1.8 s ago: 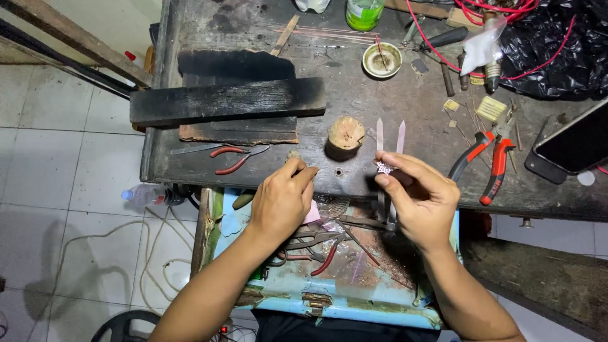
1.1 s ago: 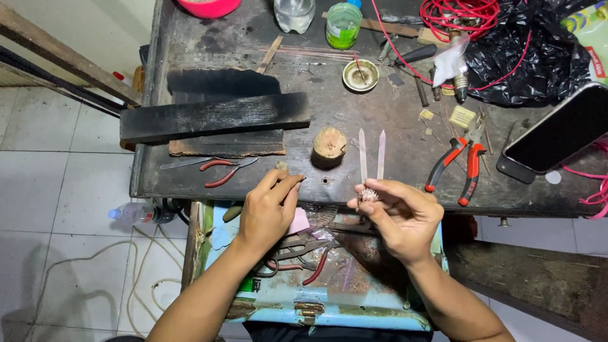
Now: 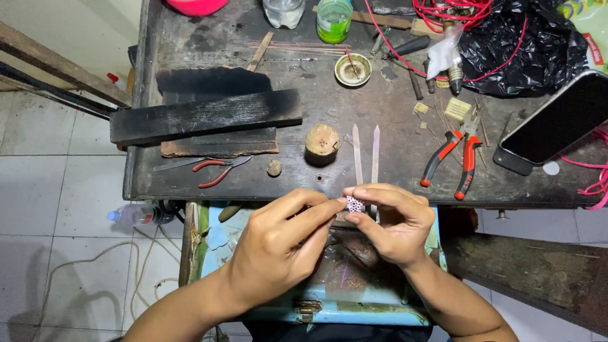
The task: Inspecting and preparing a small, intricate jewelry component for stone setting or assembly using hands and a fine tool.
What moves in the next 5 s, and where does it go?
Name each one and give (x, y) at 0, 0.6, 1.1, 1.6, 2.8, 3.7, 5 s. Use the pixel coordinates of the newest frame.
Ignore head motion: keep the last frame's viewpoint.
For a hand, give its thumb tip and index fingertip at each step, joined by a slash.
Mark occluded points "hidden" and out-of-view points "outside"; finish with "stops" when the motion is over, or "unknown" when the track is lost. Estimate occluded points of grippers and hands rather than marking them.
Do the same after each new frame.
small silver filigree jewelry piece: (354, 204) (352, 208) (352, 210) (352, 211) (356, 203) (316, 121) (307, 132)
left hand: (328, 215)/(343, 200) (333, 221)/(346, 204) (334, 227)/(343, 210) (333, 228)/(330, 218) (303, 162)/(307, 161) (283, 133)/(298, 123) (281, 134)/(289, 139)
right hand: (346, 213)/(356, 194) (342, 217)/(353, 200) (343, 217)/(354, 202) (343, 218)/(354, 203) (350, 215)/(358, 196) (320, 125)/(319, 106) (309, 140)/(312, 125)

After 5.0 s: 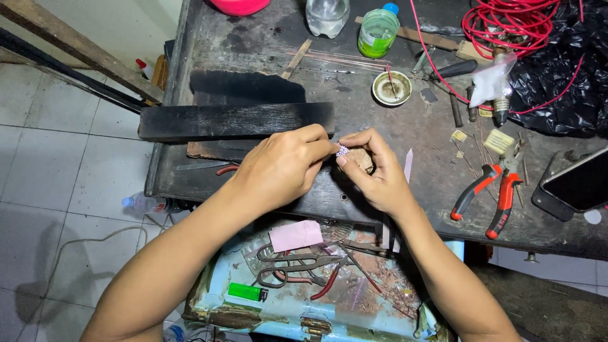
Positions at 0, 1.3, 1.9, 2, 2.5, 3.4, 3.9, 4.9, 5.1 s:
left hand: (318, 154)/(325, 160) (321, 158)/(324, 159) (322, 157)/(323, 159) (321, 158)/(324, 160) (323, 158)/(326, 160) (321, 156)/(324, 159) (319, 151)/(322, 159) (320, 147)/(328, 149) (319, 144)/(330, 141)
right hand: (343, 159)/(348, 144) (338, 157)/(347, 146) (338, 158)/(347, 147) (338, 157)/(348, 146) (340, 157)/(348, 145) (339, 158)/(348, 149) (339, 158)/(349, 150) (342, 155)/(344, 143) (342, 152)/(338, 137)

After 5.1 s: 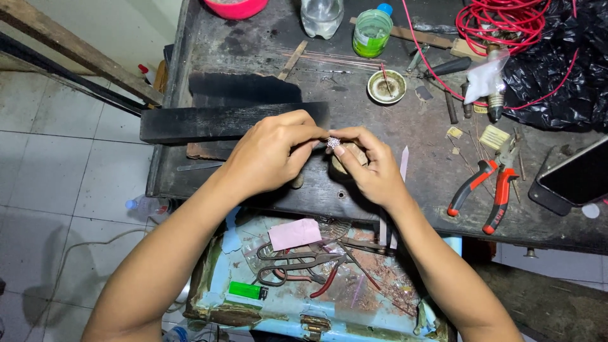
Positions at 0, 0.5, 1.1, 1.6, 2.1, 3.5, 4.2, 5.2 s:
small silver filigree jewelry piece: (333, 143) (334, 144) (299, 173) (299, 173) (299, 173) (381, 178) (380, 178) (392, 168)
thin pointed metal hand tool: hidden hidden (223, 195) hidden hidden (284, 188) hidden hidden
left hand: (313, 142)/(324, 139) (324, 143)/(335, 135) (244, 183)/(251, 176) (252, 248)/(256, 249) (256, 239)/(256, 239) (276, 195)/(285, 180) (274, 199)/(294, 183) (295, 202)/(307, 197)
right hand: (337, 150)/(332, 135) (345, 139)/(337, 130) (345, 163)/(359, 139) (312, 195)/(319, 188) (322, 188)/(327, 181) (380, 177)/(387, 168) (382, 180)/(388, 170) (386, 171)/(396, 155)

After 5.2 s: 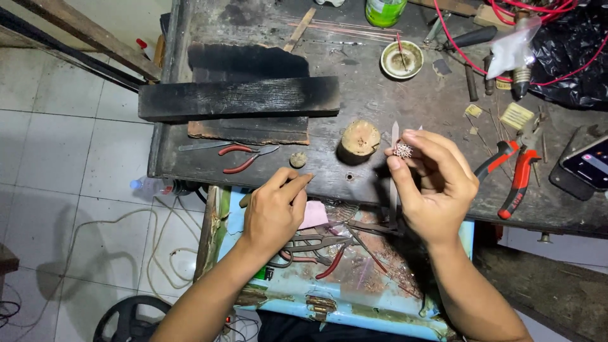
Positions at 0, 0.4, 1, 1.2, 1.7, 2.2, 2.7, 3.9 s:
small silver filigree jewelry piece: (402, 151) (398, 153) (364, 134) (338, 127) (347, 124) stops
left hand: (298, 187)/(311, 181) (299, 188)/(311, 181) (296, 185)/(309, 180) (294, 170)/(307, 158) (321, 134)/(339, 126) (325, 134)/(341, 124) (326, 136)/(342, 127) (327, 139)/(342, 126)
right hand: (395, 155)/(407, 138) (391, 157)/(402, 142) (361, 133)/(369, 120) (329, 130)/(338, 119) (343, 133)/(351, 114) stops

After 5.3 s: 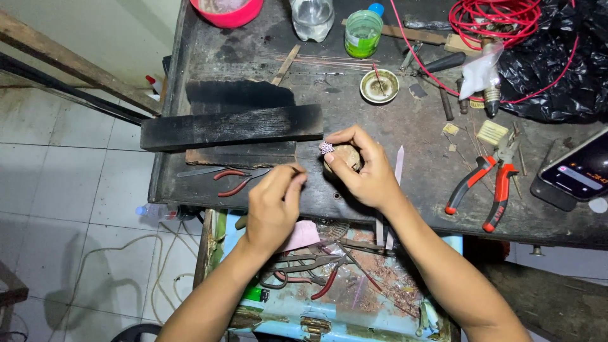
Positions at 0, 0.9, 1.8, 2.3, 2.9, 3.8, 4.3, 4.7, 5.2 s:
thin pointed metal hand tool: hidden (269, 138) (290, 161) stops
left hand: (304, 175)/(305, 176) (290, 140)/(287, 136) (314, 149)/(316, 155) stops

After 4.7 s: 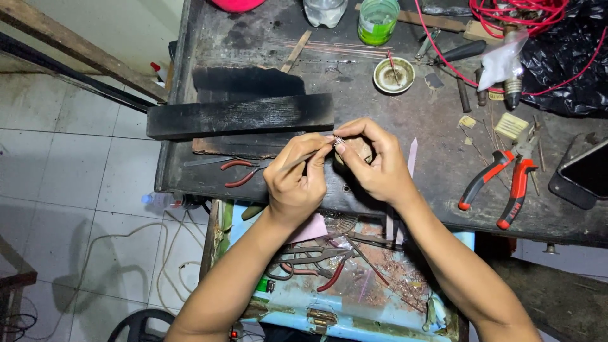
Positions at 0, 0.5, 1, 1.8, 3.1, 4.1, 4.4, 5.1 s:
small silver filigree jewelry piece: (338, 141) (339, 141) (337, 142) (379, 182) (376, 185) (377, 191) stops
thin pointed metal hand tool: (305, 156) (304, 152) (297, 142) (318, 175) (314, 187) hidden hidden hidden
left hand: (327, 143)/(329, 147) (330, 140)/(329, 145) (322, 136)/(322, 147) (370, 195)/(363, 176) (379, 196)/(356, 181) (381, 204)/(360, 190) (381, 206)/(365, 197) (375, 203)/(360, 191)
right hand: (339, 144)/(339, 134) (340, 145)/(339, 134) (341, 147)/(340, 133) (383, 192)/(385, 175) (392, 189)/(382, 170) (399, 191)/(389, 180) (394, 190)/(383, 173) (395, 194)/(399, 165)

